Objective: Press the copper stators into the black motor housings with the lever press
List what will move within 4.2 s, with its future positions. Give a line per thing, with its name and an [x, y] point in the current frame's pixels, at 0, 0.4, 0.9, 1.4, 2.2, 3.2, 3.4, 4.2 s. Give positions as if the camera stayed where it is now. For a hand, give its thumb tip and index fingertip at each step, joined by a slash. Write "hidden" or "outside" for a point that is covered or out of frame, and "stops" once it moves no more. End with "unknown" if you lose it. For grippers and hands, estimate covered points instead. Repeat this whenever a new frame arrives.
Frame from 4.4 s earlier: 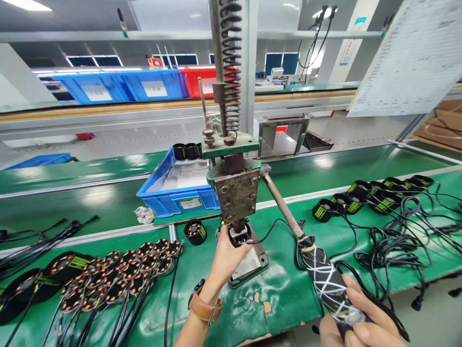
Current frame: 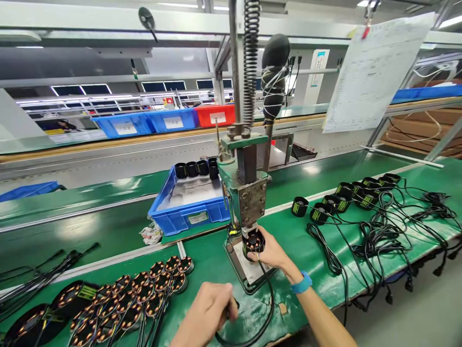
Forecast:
black motor housing with stator and cord: [253, 244] [253, 242] [252, 242] [252, 243] [254, 242] [253, 236] stops
press lever with black wrapped handle: [274, 85] [274, 85] [317, 79] [365, 229] [337, 250] [336, 245] [330, 246] [324, 250]
left hand: [232, 285]/[237, 316] [264, 253]/[250, 234] [261, 254]/[251, 235] [261, 254]/[250, 233] [262, 252]/[249, 235] [262, 247]/[250, 232] stops
right hand: [247, 256]/[247, 233] [284, 159]/[283, 141] [377, 51]/[310, 40] [397, 246]/[445, 271] [326, 252]/[337, 257] [330, 255]/[335, 239] [325, 256]/[329, 243] [320, 253]/[322, 244]

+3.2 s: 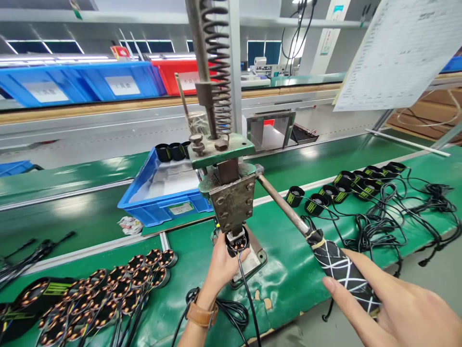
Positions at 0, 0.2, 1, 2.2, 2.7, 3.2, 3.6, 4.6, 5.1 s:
black motor housing with stator and cord: [237, 241] [239, 240] [237, 238] [280, 218] [297, 211] hidden hidden [296, 217] [296, 217]
black motor housing with stator and cord: hidden hidden hidden hidden hidden outside outside hidden [69, 335]
press lever with black wrapped handle: [342, 272] [332, 271] [322, 270] outside stops
left hand: [248, 247]/[236, 228] [249, 248]/[237, 227] [250, 246]/[236, 227] [301, 226]/[285, 209] [322, 242]/[292, 214] outside outside unknown
right hand: [330, 280]/[337, 254] [323, 278]/[329, 257] [316, 271]/[318, 254] unknown

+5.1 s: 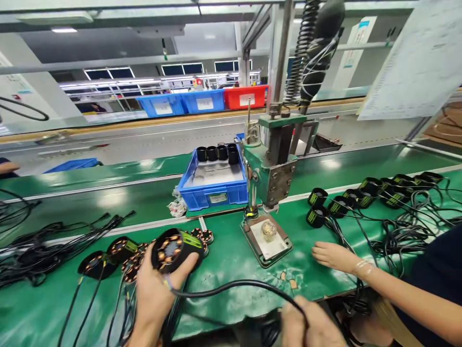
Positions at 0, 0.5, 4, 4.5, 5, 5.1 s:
black motor housing with stator and cord: [175, 251] [259, 227] [263, 227] stops
press lever with black wrapped handle: [320, 53] [320, 53] [365, 268] [352, 262] [342, 257] [342, 255]
left hand: [194, 252]/[175, 241] [272, 231]/[256, 220] [273, 236]/[263, 218] [272, 232]/[265, 217] [273, 236]/[263, 218] [273, 238]/[263, 219]
right hand: [297, 319]/[282, 334] [309, 195]/[299, 209] [401, 306]/[390, 263] unknown

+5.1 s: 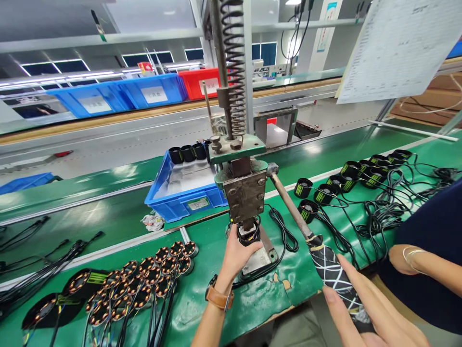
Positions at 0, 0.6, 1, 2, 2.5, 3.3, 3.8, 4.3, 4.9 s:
black motor housing with stator and cord: [248, 232] [247, 233] [247, 232] [272, 229] hidden hidden hidden [286, 202] [286, 202]
black motor housing with stator and cord: [48, 311] [48, 311] hidden hidden hidden outside hidden [259, 279] [252, 238]
press lever with black wrapped handle: [335, 277] [339, 285] [363, 295] [288, 7] stops
left hand: [260, 245]/[248, 224] [259, 242]/[247, 225] [259, 241]/[247, 226] [286, 233]/[269, 218] unknown
right hand: [334, 287]/[340, 264] [333, 290]/[342, 266] [366, 302]/[363, 262] [301, 252]/[299, 248] unknown

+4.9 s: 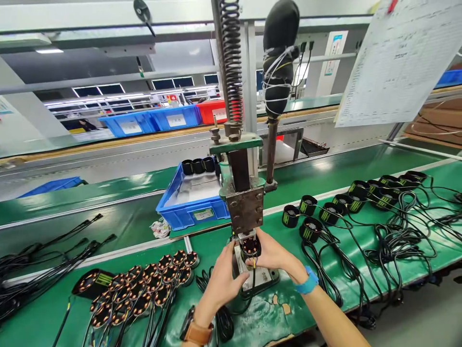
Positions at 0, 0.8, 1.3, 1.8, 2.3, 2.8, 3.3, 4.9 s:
black motor housing with stator and cord: [250, 248] [250, 248] [251, 248] [248, 247] [248, 244] [248, 243] [267, 275] [397, 232]
press lever with black wrapped handle: [279, 66] hidden hidden hidden [333, 289] [346, 282] [280, 59] [280, 59]
left hand: [243, 269]/[238, 240] [258, 260]/[250, 241] [258, 261]/[250, 240] [258, 256]/[249, 233] [260, 253]/[249, 233] [259, 253]/[249, 235] [281, 287]/[264, 257] [428, 249]/[395, 224]

